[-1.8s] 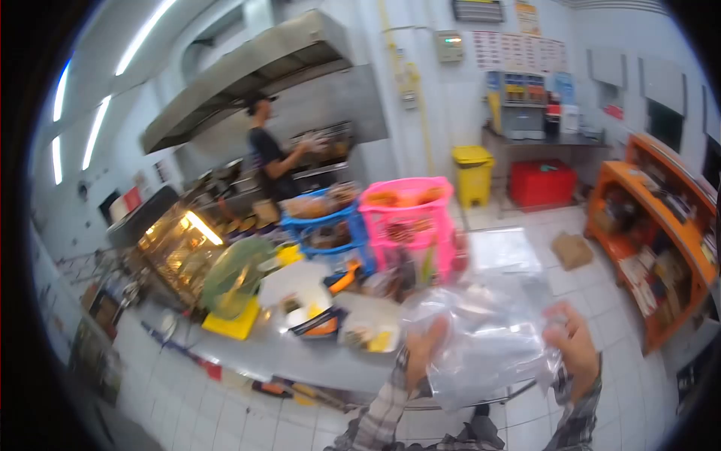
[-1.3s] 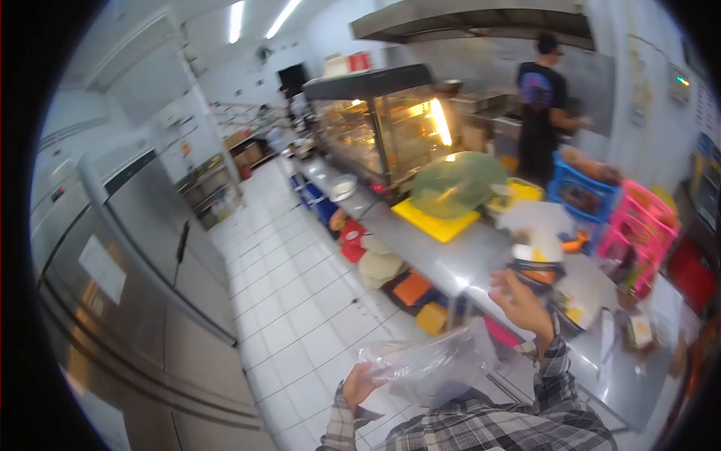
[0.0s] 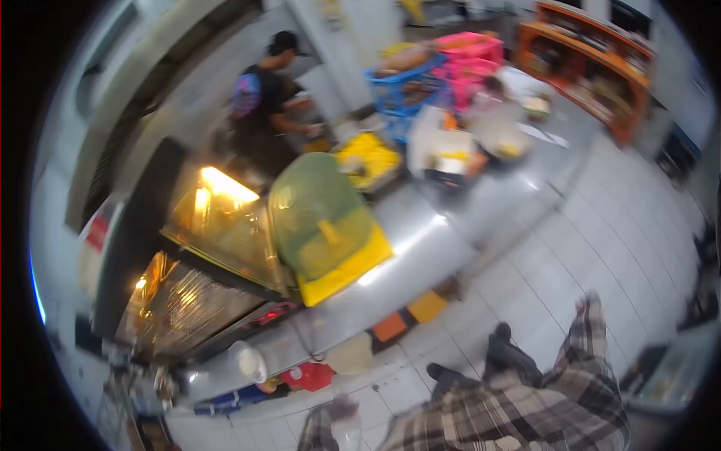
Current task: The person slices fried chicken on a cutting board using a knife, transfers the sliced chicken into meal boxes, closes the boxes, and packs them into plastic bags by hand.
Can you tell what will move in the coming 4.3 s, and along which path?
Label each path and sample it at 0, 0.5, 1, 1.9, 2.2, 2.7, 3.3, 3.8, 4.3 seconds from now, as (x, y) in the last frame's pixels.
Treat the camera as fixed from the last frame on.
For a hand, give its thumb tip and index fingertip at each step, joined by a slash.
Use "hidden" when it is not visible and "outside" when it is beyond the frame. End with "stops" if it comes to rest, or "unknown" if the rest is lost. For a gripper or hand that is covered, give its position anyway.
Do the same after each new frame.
clear plastic bag: (345, 428) (628, 213) (554, 151) (469, 154) (467, 177) (483, 226) (368, 143) (421, 80) (496, 90)
left hand: (342, 377)/(324, 368) (620, 208)/(590, 167) (548, 151)/(503, 129) (434, 257)/(431, 255) (473, 293)/(445, 300) (467, 260)/(454, 257) (367, 86)/(318, 91) (468, 101)/(458, 97) (451, 111)/(443, 86)
right hand: (590, 288)/(584, 289) (615, 224)/(629, 190) (568, 138)/(564, 118) (471, 107)/(466, 85) (455, 113)/(449, 106) (468, 208)/(441, 197) (381, 165)/(366, 154) (484, 96)/(465, 86) (534, 85)/(517, 75)

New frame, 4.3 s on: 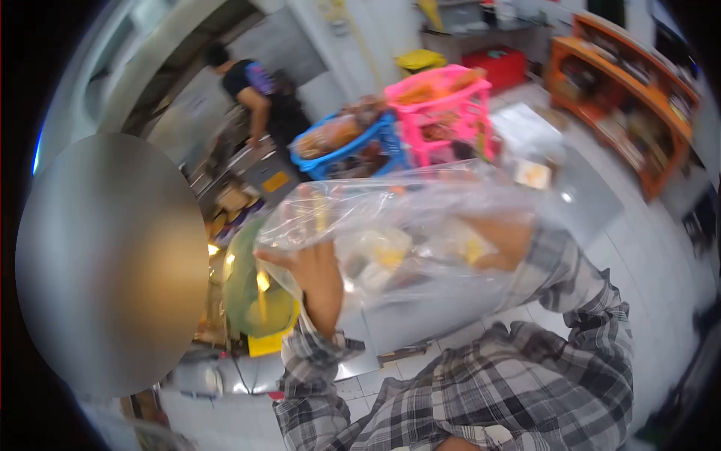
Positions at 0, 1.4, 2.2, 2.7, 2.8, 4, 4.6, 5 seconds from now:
clear plastic bag: (400, 242) (578, 193) (585, 190) (577, 188) (576, 183) (611, 147) stops
left hand: (342, 251)/(328, 219) (570, 220)/(571, 188) (569, 212)/(571, 195) (587, 206)/(586, 189) (594, 195)/(594, 180) (392, 350)/(402, 358) (256, 316)/(261, 315) (260, 272)/(261, 276)
right hand: (458, 265)/(435, 232) (591, 195)/(587, 181) (592, 192)/(585, 178) (594, 189)/(585, 177) (598, 190)/(592, 179) (417, 298)/(410, 299) (303, 270)/(308, 250) (299, 271)/(306, 244)

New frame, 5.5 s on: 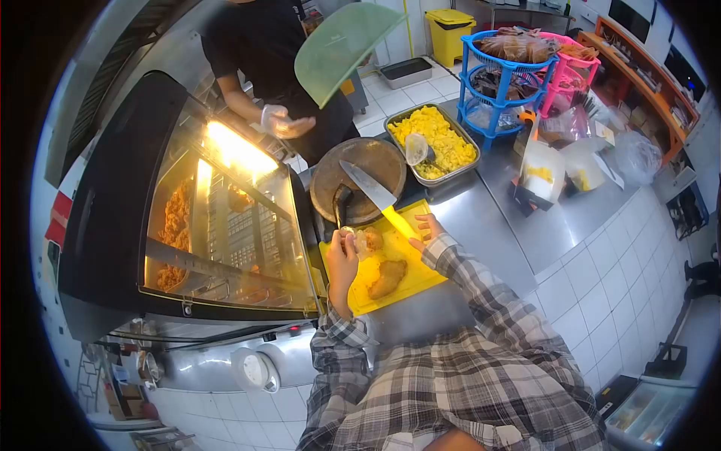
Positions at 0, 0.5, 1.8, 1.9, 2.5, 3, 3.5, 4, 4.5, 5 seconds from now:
yellow-handled knife: (380, 198) (380, 198) (380, 198) (380, 198) (380, 198) (366, 187) (470, 249) (445, 252) (438, 258) (444, 251)
fried chicken piece: (370, 240) (370, 240) (370, 240) (370, 240) (370, 240) (370, 240) (377, 255) (419, 240) stops
left hand: (350, 235)/(351, 237) (348, 241)/(349, 244) (369, 299)/(365, 286) (359, 285)/(353, 270) (303, 294)/(323, 255) (372, 301)/(352, 283) (364, 247)/(367, 231) (405, 231)/(403, 227) (421, 205)/(426, 202) (419, 194)/(425, 191)
right hand: (412, 242)/(419, 218) (409, 272)/(417, 247) (378, 279)/(374, 262) (379, 289)/(370, 280) (363, 316)/(353, 315) (384, 206)/(382, 195) (473, 258)/(470, 238) (468, 292)/(472, 279) (460, 287)/(463, 274) (465, 276)/(469, 265)

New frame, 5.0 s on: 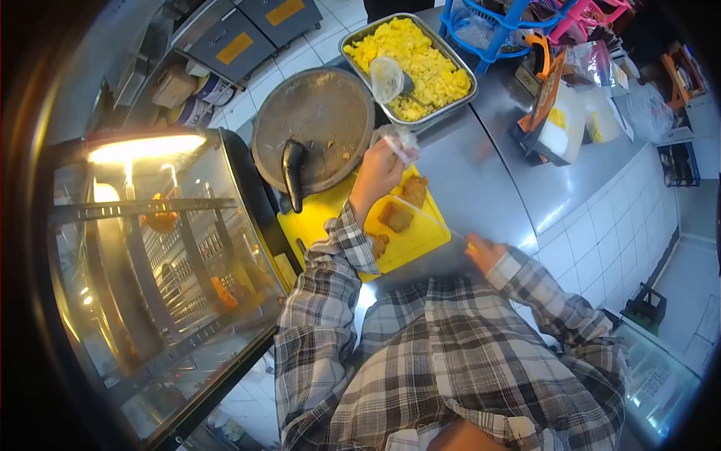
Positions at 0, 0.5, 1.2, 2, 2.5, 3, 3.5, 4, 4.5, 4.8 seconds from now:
yellow-handled knife: (439, 223) (442, 211) (483, 214) (448, 218) (442, 211) (440, 206) (445, 205) (443, 215) (444, 212) (446, 207)
left hand: (405, 157)/(412, 153) (411, 159)/(416, 159) (417, 165)/(417, 160) (401, 173)/(402, 176) (416, 191)/(404, 183) (411, 177)/(399, 183) (408, 181)/(401, 178) (403, 149)/(407, 140) (398, 161)/(403, 152) (400, 157)/(404, 148)
right hand: (465, 253)/(469, 238) (473, 239)/(474, 228) (500, 263)/(507, 253) (476, 256)/(482, 246) (471, 251)/(475, 248) (470, 248)/(475, 247) (476, 250)/(482, 244) (489, 244)/(489, 229) (489, 238)/(492, 225) (485, 228)/(488, 217)

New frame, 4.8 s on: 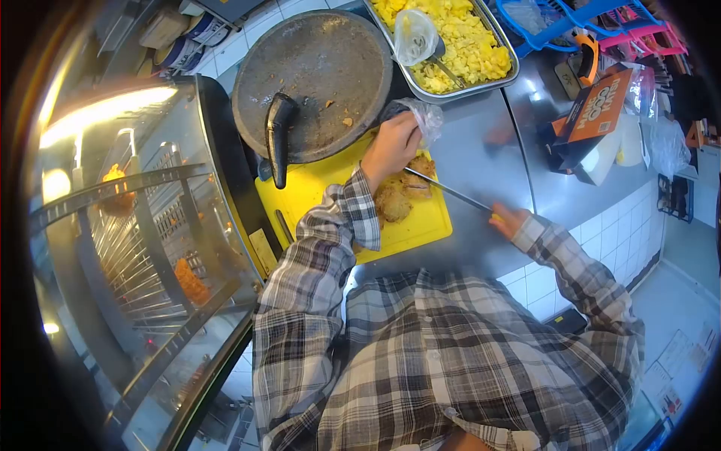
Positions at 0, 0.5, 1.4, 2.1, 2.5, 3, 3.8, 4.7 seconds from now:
yellow-handled knife: (457, 195) (424, 230) (411, 232) (397, 242) (382, 245) (388, 245) (398, 237) (381, 240)
left hand: (418, 129)/(424, 120) (407, 153)/(417, 144) (399, 152)/(411, 144) (366, 166)/(375, 155) (344, 176)/(351, 167) (350, 170)/(359, 161) (363, 161)/(372, 153) (346, 169)/(348, 165)
right hand: (492, 224)/(496, 212) (450, 272)/(456, 262) (431, 276)/(439, 265) (423, 281)/(430, 272) (411, 278)/(415, 267) (413, 279)/(418, 270) (426, 273)/(433, 265) (403, 271)/(407, 262)

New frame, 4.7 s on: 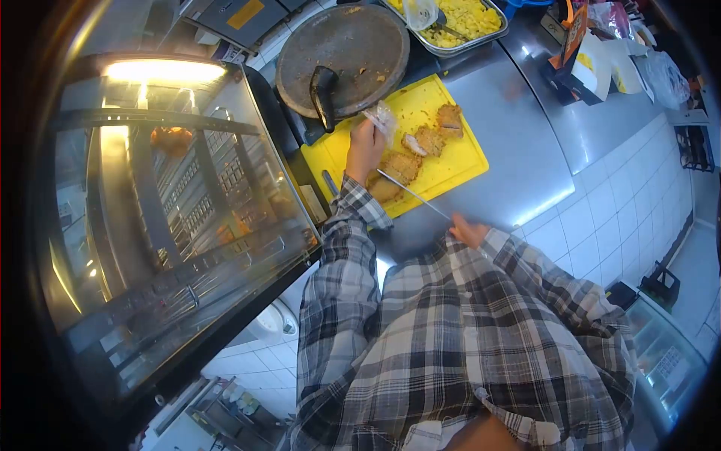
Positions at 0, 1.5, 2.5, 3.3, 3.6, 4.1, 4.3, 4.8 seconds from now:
yellow-handled knife: (421, 200) (403, 216) (463, 227) (423, 223) (422, 221) (414, 218) (415, 216) (533, 207)
fried chicken piece: (393, 177) (393, 177) (398, 175) (384, 190) (388, 193) (384, 185) (386, 178) (522, 137)
left hand: (379, 127)/(381, 123) (355, 138)/(356, 135) (366, 203)/(401, 157) (376, 241)/(392, 194) (389, 232)/(389, 161) (403, 225)/(387, 161) (400, 212)/(380, 160) (520, 194)/(534, 97)
right hand: (448, 230)/(450, 219) (424, 244)/(429, 233) (488, 268)/(489, 268) (443, 259)/(441, 254) (444, 257)/(441, 252) (431, 252)/(426, 241) (431, 250)/(425, 236) (535, 262)/(528, 243)

